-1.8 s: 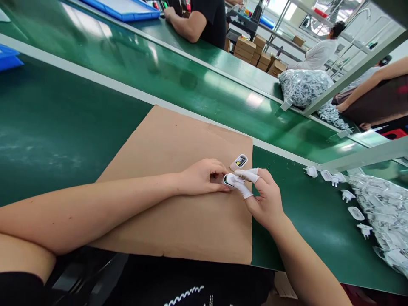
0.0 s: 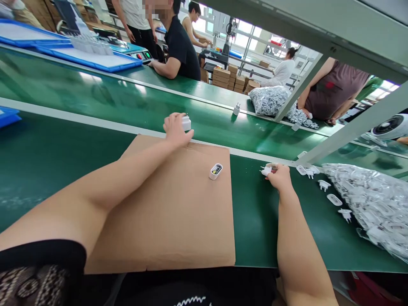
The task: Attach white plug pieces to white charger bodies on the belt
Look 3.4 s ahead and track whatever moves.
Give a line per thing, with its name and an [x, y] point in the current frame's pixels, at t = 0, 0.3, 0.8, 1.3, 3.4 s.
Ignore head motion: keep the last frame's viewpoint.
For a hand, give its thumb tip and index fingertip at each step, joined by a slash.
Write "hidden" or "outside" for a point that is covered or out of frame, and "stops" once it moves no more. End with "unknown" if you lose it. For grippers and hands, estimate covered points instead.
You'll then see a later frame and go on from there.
white plug piece: hidden [245, 169] [232, 169] [215, 175] hidden
left hand: [195, 133]/[188, 119] [221, 183]/[218, 164] [221, 185]/[223, 176] [221, 185]/[219, 181] unknown

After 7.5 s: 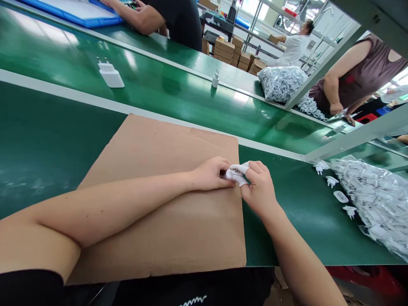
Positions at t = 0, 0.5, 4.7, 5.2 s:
right hand: [242, 177]/[232, 172] [244, 179]/[241, 181] unknown

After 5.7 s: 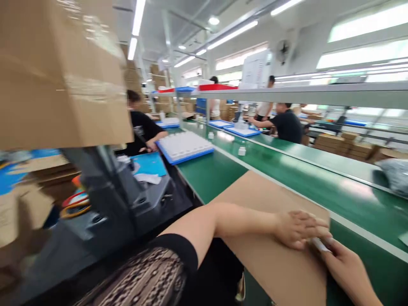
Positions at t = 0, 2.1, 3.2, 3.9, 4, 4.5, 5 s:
white charger body: hidden [354, 214] [354, 214] [314, 216] [317, 225] [312, 225] [311, 222]
white plug piece: hidden hidden [372, 215] [380, 218] [363, 213] [317, 209] [315, 213]
left hand: [306, 239]/[327, 232] [331, 243]/[329, 249] [305, 201]/[308, 180] [312, 222]/[312, 217] [315, 237]/[316, 231] [318, 246]/[310, 239] [317, 246]/[309, 238]
right hand: [320, 244]/[316, 245] outside [337, 231]/[339, 224] [343, 236]/[338, 230] [337, 238]/[334, 228] [328, 240]/[316, 229] [330, 244]/[324, 244]

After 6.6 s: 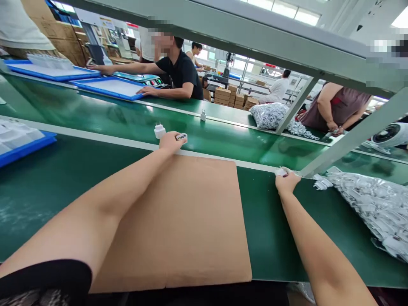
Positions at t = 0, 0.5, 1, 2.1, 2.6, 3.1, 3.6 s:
white charger body: [181, 138] [232, 192] [231, 193] [232, 191] [236, 192] [235, 190] [234, 190]
white plug piece: [281, 172] [245, 182] [234, 190] [233, 189] [235, 186] [233, 189] [233, 190]
left hand: [187, 140]/[184, 139] [237, 202]/[237, 190] [237, 200]/[233, 195] stops
right hand: [276, 170]/[280, 167] [244, 182]/[244, 177] [239, 191]/[231, 187] [239, 190]/[232, 187] [235, 184]/[235, 182] [240, 191]/[232, 186] [241, 192]/[234, 188]

